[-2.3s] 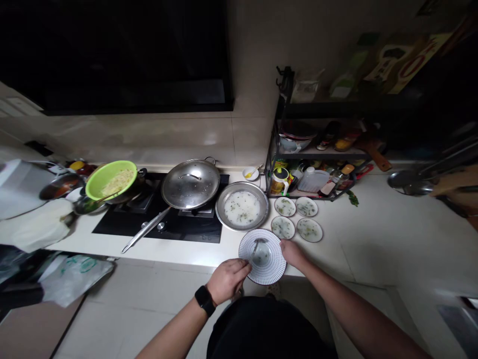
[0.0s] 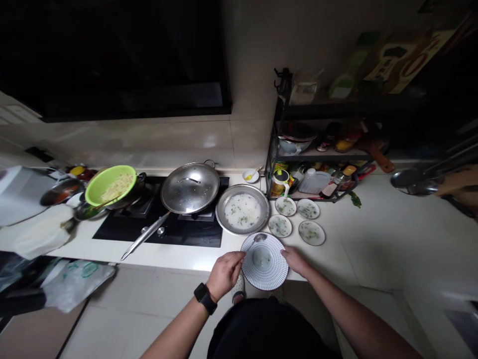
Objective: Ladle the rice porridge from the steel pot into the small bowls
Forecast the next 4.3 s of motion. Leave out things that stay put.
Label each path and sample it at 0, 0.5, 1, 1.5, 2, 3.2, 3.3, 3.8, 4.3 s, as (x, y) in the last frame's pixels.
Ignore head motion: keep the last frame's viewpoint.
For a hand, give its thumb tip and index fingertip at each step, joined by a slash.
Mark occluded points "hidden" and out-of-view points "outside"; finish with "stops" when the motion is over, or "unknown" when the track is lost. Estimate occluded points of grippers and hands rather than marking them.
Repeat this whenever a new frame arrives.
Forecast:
small steel ladle: (252, 243) (254, 245) (253, 244) (242, 215) (243, 215) (246, 239) (248, 241) (258, 249) (232, 214)
left hand: (242, 261)/(248, 255) (243, 262)/(250, 256) (239, 253)/(243, 249) (231, 225)/(234, 221) (233, 215)/(234, 215) (225, 237)/(225, 238) (227, 240)/(228, 241) (247, 283)/(258, 273) (220, 220)/(221, 219)

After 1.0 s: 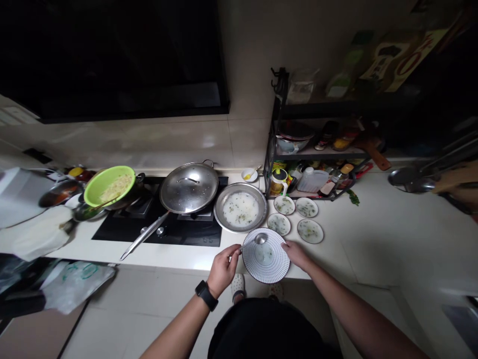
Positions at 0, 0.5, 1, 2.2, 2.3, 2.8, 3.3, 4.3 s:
small steel ladle: (252, 242) (241, 215) (242, 214) (245, 237) (247, 240) (257, 248) (231, 214) (236, 215)
left hand: (238, 252)/(242, 248) (230, 224)/(232, 220) (232, 214)/(233, 214) (224, 236)/(224, 237) (226, 239)/(227, 240) (246, 281)/(257, 271) (219, 219)/(220, 218) (218, 216)/(218, 218)

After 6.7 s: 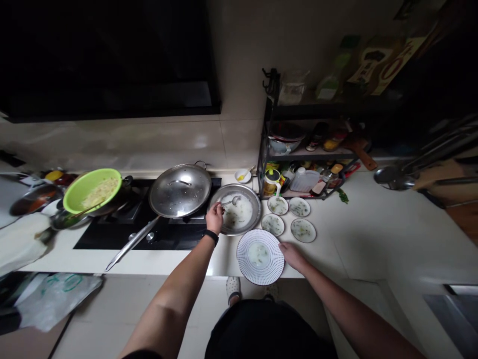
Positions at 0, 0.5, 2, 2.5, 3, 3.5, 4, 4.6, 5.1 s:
small steel ladle: (230, 202) (232, 212) (240, 230) (246, 246) (245, 235) (228, 208) (230, 214) (230, 218) (230, 221)
left hand: (220, 203)/(221, 204) (213, 211)/(214, 212) (220, 225)/(220, 227) (234, 262)/(240, 256) (225, 247)/(229, 242) (217, 211)/(218, 211) (214, 215)/(215, 215) (210, 219)/(211, 219) (207, 220)/(209, 221)

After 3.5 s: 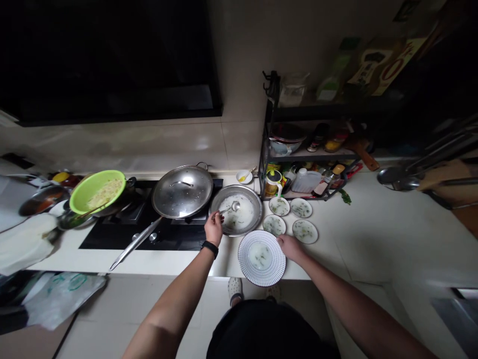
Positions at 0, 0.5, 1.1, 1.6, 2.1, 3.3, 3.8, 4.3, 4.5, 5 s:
small steel ladle: (229, 209) (232, 215) (231, 219) (232, 222) (238, 249) (229, 217) (235, 220) (234, 219) (236, 222) (247, 246)
left hand: (219, 212)/(219, 212) (215, 216)/(217, 216) (212, 220)/(213, 220) (209, 221)/(211, 222) (217, 245)/(219, 244) (214, 218)/(215, 218) (218, 220)/(220, 219) (214, 219)/(215, 219) (215, 221)/(216, 222) (229, 244)/(231, 244)

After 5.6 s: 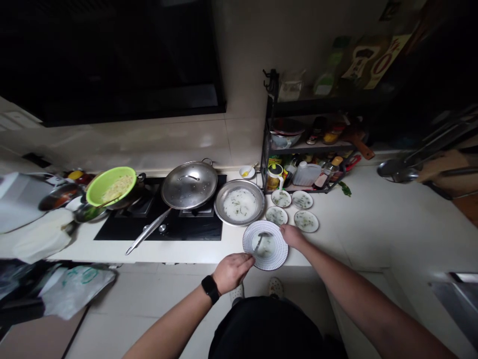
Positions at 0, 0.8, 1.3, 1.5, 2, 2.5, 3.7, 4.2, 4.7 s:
small steel ladle: (258, 244) (231, 207) (235, 214) (234, 212) (245, 225) (256, 237) (237, 213) (237, 211) (250, 235)
left hand: (248, 267)/(258, 260) (226, 212)/(225, 209) (217, 213)/(218, 214) (216, 211)/(217, 213) (227, 218)/(227, 220) (249, 252)/(256, 246) (222, 212)/(223, 214) (219, 210)/(219, 212) (232, 232)/(233, 233)

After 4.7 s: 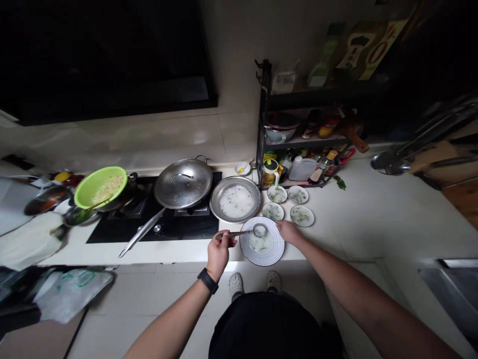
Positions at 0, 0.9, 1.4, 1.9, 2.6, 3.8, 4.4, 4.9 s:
small steel ladle: (246, 232) (257, 244) (257, 244) (224, 205) (231, 212) (247, 236) (257, 247) (227, 205)
left hand: (228, 230)/(229, 231) (246, 280)/(257, 267) (245, 271)/(254, 261) (212, 210)/(213, 209) (214, 212)/(216, 213) (234, 243)/(236, 240) (246, 279)/(257, 268) (213, 210)/(215, 210)

